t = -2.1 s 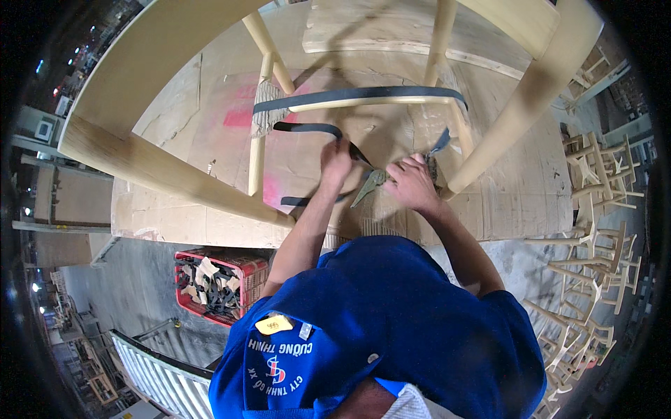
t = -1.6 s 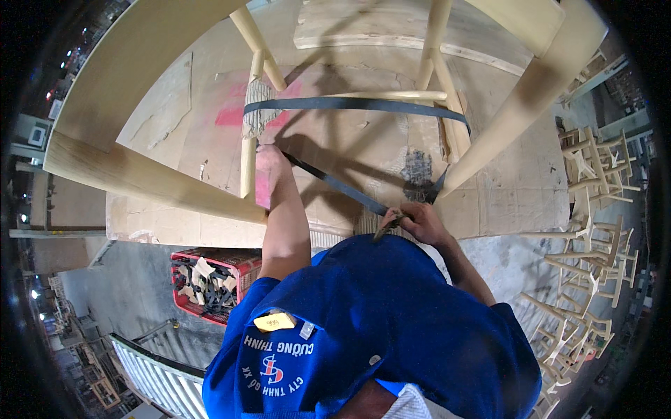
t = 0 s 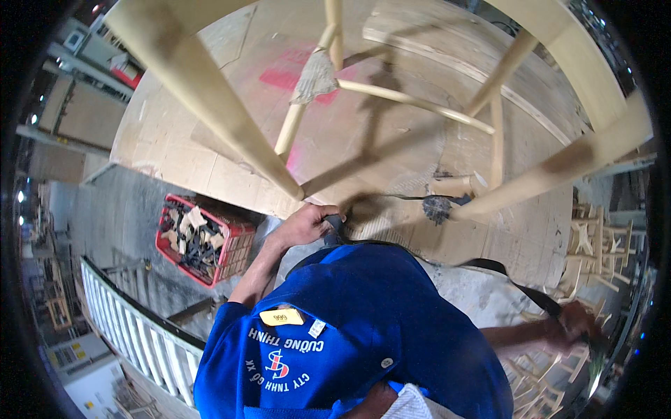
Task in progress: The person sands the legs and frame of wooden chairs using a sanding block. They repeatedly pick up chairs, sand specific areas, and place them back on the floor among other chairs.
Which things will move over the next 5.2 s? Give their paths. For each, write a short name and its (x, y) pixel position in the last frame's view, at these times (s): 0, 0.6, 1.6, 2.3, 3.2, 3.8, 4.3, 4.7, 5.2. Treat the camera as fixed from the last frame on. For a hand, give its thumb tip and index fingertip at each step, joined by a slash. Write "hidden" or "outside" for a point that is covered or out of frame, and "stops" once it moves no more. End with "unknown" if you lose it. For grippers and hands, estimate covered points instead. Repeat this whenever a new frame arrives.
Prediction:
light wooden chair frame: (404, 84) (404, 84) (404, 84) (404, 84) (404, 84) (404, 84) outside (531, 3) hidden
black ratchet strap: (461, 262) (277, 258) hidden hidden hidden hidden hidden hidden hidden
corrugated cardboard pad: (316, 76) (316, 76) hidden (217, 92) (164, 254) (197, 220) hidden hidden hidden
left hand: (334, 226)/(335, 221) (240, 249)/(233, 236) (146, 220)/(139, 217) (228, 98)/(229, 89) (167, 257)/(162, 258) (240, 158)/(229, 117) (427, 79)/(420, 48) (544, 58)/(541, 29) unknown
right hand: (590, 328)/(583, 315) (408, 184)/(403, 167) (433, 152)/(440, 133) (416, 216)/(424, 192) (278, 220)/(265, 199) (537, 216)/(553, 208) (540, 123)/(549, 104) (605, 233)/(618, 210) unknown

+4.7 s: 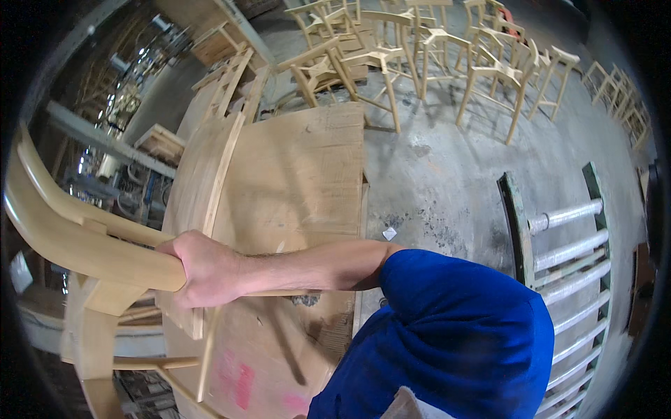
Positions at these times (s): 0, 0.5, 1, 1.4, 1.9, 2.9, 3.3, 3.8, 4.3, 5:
light wooden chair frame: (121, 309) outside outside outside hidden hidden hidden (590, 70) (560, 69) (553, 66)
left hand: (148, 346)/(135, 341) (82, 135)/(77, 133) outside outside unknown
right hand: (180, 298)/(163, 276) outside unknown

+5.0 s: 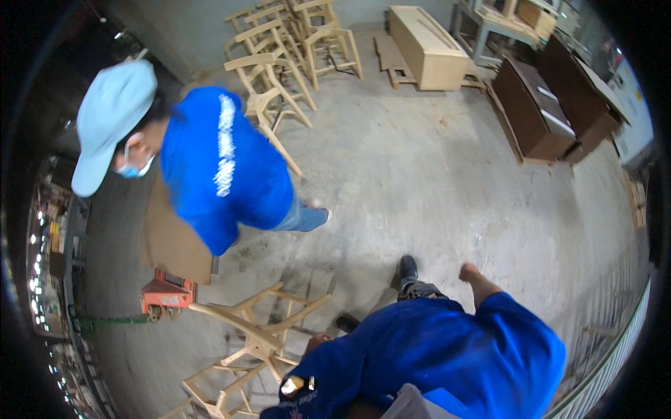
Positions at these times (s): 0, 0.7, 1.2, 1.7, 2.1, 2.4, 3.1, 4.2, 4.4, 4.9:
light wooden chair frame: (267, 102) (267, 102) (267, 102) (249, 95) (249, 97) (240, 91) (304, 74) (319, 97) (342, 114) (392, 179)
light wooden chair frame: (275, 58) (275, 58) (275, 58) (275, 58) (275, 58) (275, 58) (253, 62) (181, 171) (200, 225) (255, 364)
black ratchet strap: hidden hidden (268, 85) (268, 85) (268, 85) (268, 85) (265, 86) (206, 174) (227, 225) (274, 334)
left hand: (329, 339)/(329, 336) (316, 238)/(313, 241) (267, 105)/(266, 108) (242, 78)/(243, 83) (236, 72)/(241, 75) (238, 65)/(244, 69) (291, 47)/(295, 50) (319, 72)/(315, 77) (346, 80)/(340, 86) (407, 141)/(398, 147)
right hand: (454, 274)/(454, 274) (413, 200)/(413, 198) (361, 103)/(362, 101) (360, 83)/(361, 82) (330, 58)/(330, 59) (294, 40)/(294, 39) (242, 33)/(242, 38) (145, 144)/(151, 143) (152, 197)/(159, 196) (136, 371)/(159, 377)

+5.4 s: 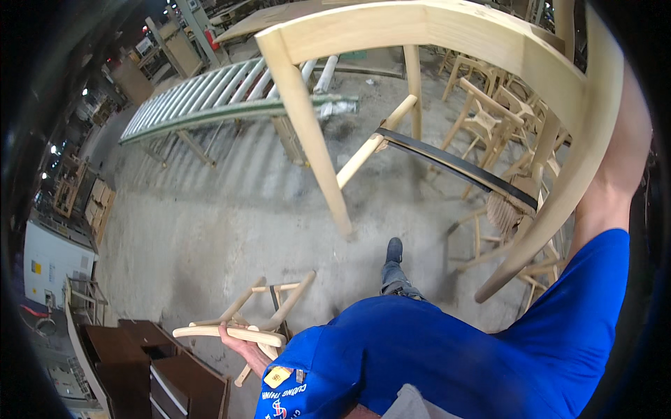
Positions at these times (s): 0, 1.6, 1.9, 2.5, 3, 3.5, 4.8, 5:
light wooden chair frame: (461, 94) outside outside outside outside stops
corrugated cardboard pad: (511, 207) (445, 14) outside outside outside (390, 1) stops
black ratchet strap: (456, 168) (426, 17) outside outside stops
left hand: (222, 324)/(232, 326) (386, 14)/(385, 13) outside outside outside outside (387, 4)/(392, 6) (385, 5)/(391, 6)

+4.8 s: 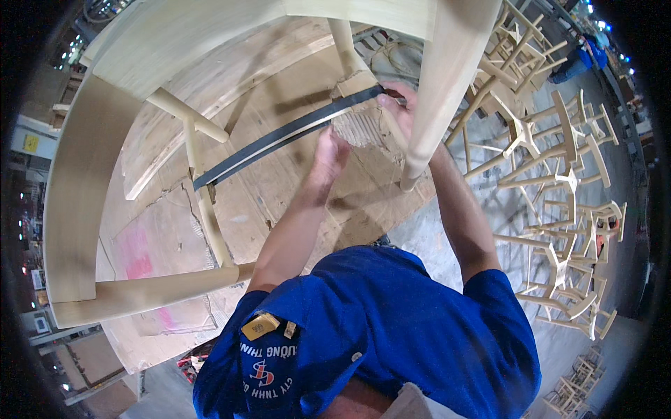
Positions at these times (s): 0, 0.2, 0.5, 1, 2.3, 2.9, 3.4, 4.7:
corrugated cardboard pad: (359, 117) (361, 117) (361, 123) (323, 165) (204, 399) hidden hidden hidden
left hand: (337, 120)/(354, 112) (339, 128)/(354, 118) (339, 126)/(351, 122) (327, 187)/(329, 184) (207, 405)/(211, 402) (287, 309)/(292, 309) (334, 169)/(337, 163) (322, 136)/(310, 110)
right hand: (383, 100)/(384, 88) (383, 101)/(390, 94) (449, 140)/(452, 129) (408, 197)/(415, 179) (300, 246)/(296, 242) (321, 225)/(322, 220) (358, 167)/(368, 144) (365, 105)/(354, 109)

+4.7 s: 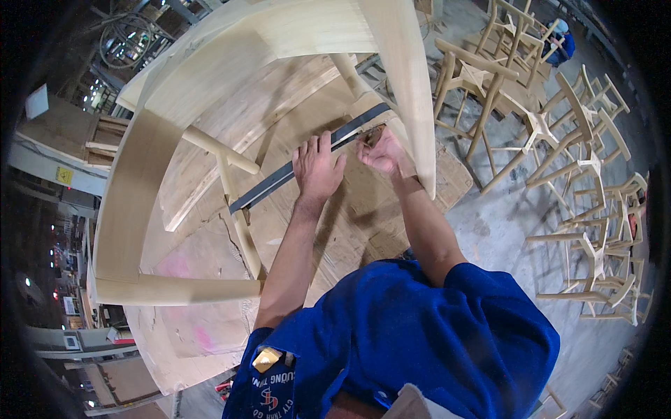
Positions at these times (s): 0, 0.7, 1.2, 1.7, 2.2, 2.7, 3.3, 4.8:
left hand: (342, 156)/(328, 134) (372, 166)/(361, 141) (372, 165)/(359, 142) (387, 171)/(363, 143) (381, 167)/(366, 144) (372, 138)/(381, 142) (376, 138)/(375, 157) (369, 166)/(380, 144)
right hand: (379, 124)/(369, 129) (388, 135)/(377, 145) (389, 135)/(379, 143) (390, 139)/(373, 146) (388, 138)/(380, 148) (388, 133)/(376, 136) (397, 137)/(381, 139) (386, 145)/(378, 142)

